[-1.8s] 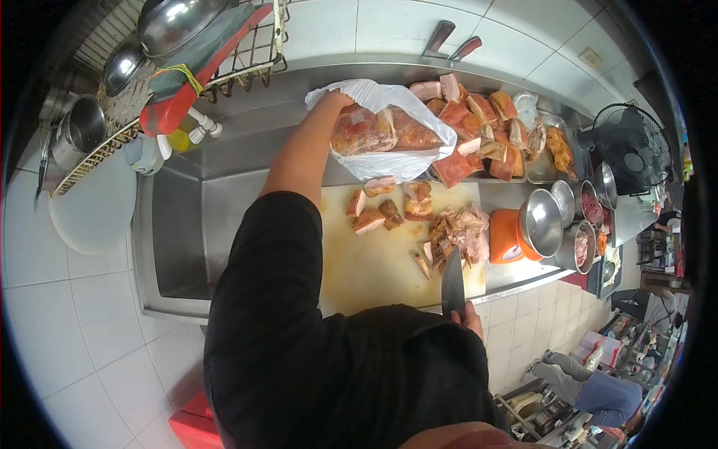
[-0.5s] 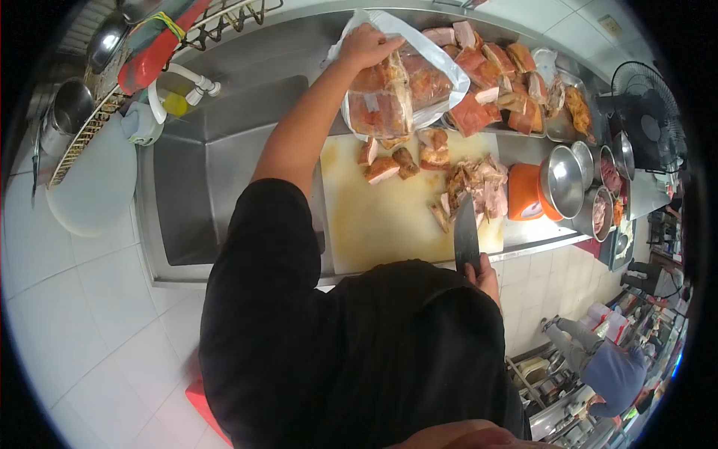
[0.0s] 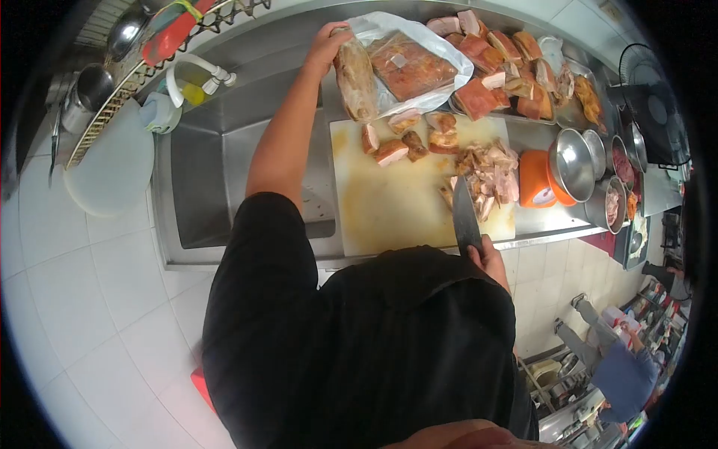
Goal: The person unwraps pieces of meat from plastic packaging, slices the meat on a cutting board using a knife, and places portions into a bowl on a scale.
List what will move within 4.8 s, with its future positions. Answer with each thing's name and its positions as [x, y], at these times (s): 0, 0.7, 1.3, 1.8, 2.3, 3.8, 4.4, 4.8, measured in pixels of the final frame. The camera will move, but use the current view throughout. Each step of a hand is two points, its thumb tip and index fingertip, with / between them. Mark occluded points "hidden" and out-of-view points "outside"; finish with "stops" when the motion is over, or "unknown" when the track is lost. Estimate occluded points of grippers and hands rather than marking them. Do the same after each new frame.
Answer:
large slab of cured pork: [356, 79] [338, 96] [339, 97] [349, 103] [350, 101] [363, 138] [362, 147] [362, 156]
large kitchen knife: [467, 220] [451, 220] [394, 181] [408, 177] [402, 184] [438, 191] [452, 208] [457, 218]
clear plastic wrap: [356, 79] [338, 96] [339, 97] [349, 103] [350, 101] [360, 138] [359, 147] [359, 156]
oblong pork chunk with orange rind: [392, 153] [392, 153] [401, 146] [417, 147] [430, 155] stops
small brown pork chunk: [415, 146] [415, 146] [421, 146] [436, 151] [440, 153] hidden hidden hidden
small pork wedge: [369, 138] [369, 138] [381, 129] [400, 126] [409, 133] stops
left hand: [351, 32]/[350, 27] [307, 88]/[312, 87] [302, 76]/[304, 79] [303, 98]/[302, 99] [316, 88]/[313, 79] [327, 148]/[309, 128] [312, 124]/[309, 118] [309, 141]/[304, 123]
right hand: [470, 249]/[477, 247] [462, 247]/[468, 244] [400, 186]/[406, 186] [417, 182]/[423, 185] [419, 195]/[419, 195] [450, 208]/[451, 205] [465, 224]/[464, 220] [470, 234]/[470, 229]

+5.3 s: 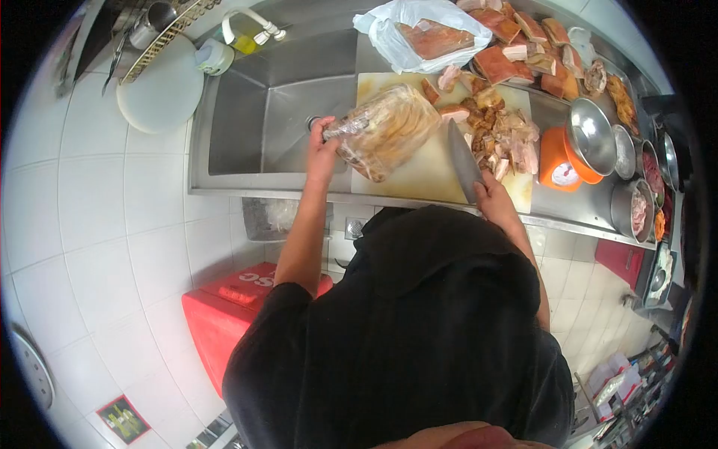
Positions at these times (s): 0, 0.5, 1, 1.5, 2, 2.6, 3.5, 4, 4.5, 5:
large slab of cured pork: [387, 131] [401, 155] [405, 156] [394, 150] [402, 151] [395, 150] [392, 139] [394, 140] [378, 144] [377, 144]
large kitchen knife: [467, 166] [471, 184] [486, 209] [498, 227] [481, 218] [447, 204] [430, 143] [448, 154] [421, 170] [451, 141]
clear plastic wrap: [381, 131] [398, 159] [403, 156] [392, 150] [399, 151] [392, 151] [387, 138] [391, 138] [375, 143] [374, 143]
left hand: [339, 140]/[333, 119] [369, 194]/[363, 178] [368, 125]/[372, 115] [343, 130]/[343, 123] [355, 128]/[358, 122] [352, 124]/[356, 120] [354, 121]/[356, 119] [352, 118]/[354, 114] [337, 123]/[344, 120] [338, 125]/[352, 124]
right hand: [476, 185]/[476, 180] [481, 204]/[485, 202] [493, 231]/[495, 225] [500, 251]/[502, 246] [486, 243]/[488, 236] [449, 226]/[453, 220] [442, 167]/[447, 159] [460, 177]/[465, 168] [430, 182]/[433, 174] [464, 165]/[468, 157]

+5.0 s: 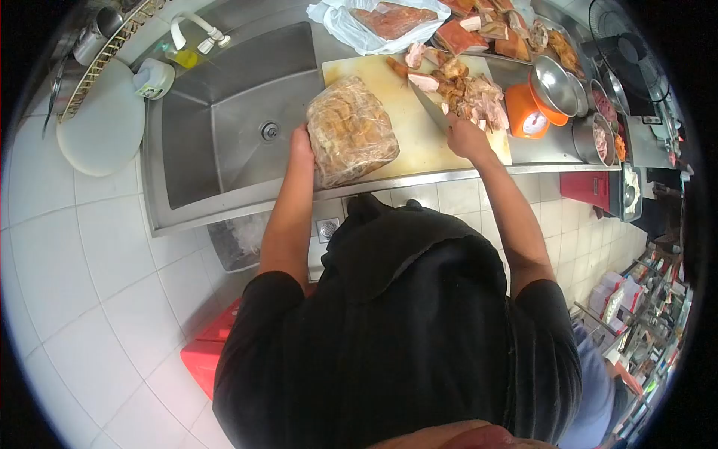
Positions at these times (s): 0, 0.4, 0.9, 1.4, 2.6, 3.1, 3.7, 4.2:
large slab of cured pork: [351, 131] [358, 130] [394, 109] [402, 112] [397, 127] [393, 125] [392, 126] [387, 123]
large kitchen knife: [433, 112] [422, 146] [432, 128] [441, 141] [456, 141] [446, 148] [455, 164] [456, 167]
clear plastic wrap: [348, 131] [353, 129] [382, 108] [386, 118] [340, 126] [356, 117] [335, 120] [327, 119]
left hand: [307, 120]/[321, 116] [315, 121]/[320, 116] [359, 80]/[362, 75] [367, 87]/[366, 84] [306, 132]/[311, 131] [361, 128]/[340, 120] [322, 116]/[320, 116] [303, 121]/[302, 117]
right hand: [451, 132]/[451, 124] [434, 162]/[436, 157] [448, 147]/[448, 139] [446, 156]/[439, 145] [469, 160]/[464, 151] [458, 171]/[461, 169] [467, 189]/[466, 182] [468, 190]/[470, 184]

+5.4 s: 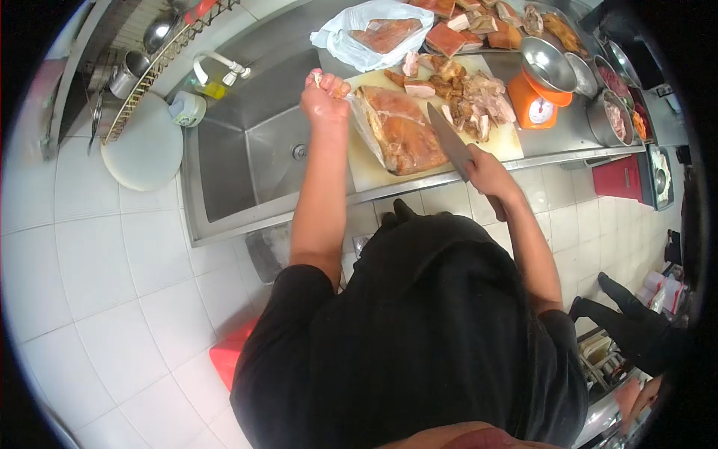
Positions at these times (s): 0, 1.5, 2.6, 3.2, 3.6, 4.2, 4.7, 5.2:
large slab of cured pork: [402, 129] [405, 122] [399, 124] [389, 129] [389, 131] [389, 130] [374, 137] [375, 139]
large kitchen knife: [452, 145] [475, 139] [469, 168] [458, 185] [475, 167] [465, 141] [456, 166] [381, 118]
clear plastic wrap: [361, 116] [336, 153] [374, 177] [365, 186] [379, 191] [393, 213] [388, 214] [382, 222]
left hand: [315, 73]/[317, 74] [236, 130]/[239, 127] [370, 154]/[361, 147] [369, 165]/[371, 168] [385, 186]/[387, 185] [395, 202]/[396, 201] [384, 202]/[386, 201] [376, 211]/[379, 209]
right hand: [468, 165]/[469, 159] [489, 156]/[487, 152] [481, 186]/[478, 183] [479, 200]/[471, 186] [493, 182]/[488, 179] [484, 154]/[482, 148] [478, 173]/[475, 167] [407, 120]/[403, 116]

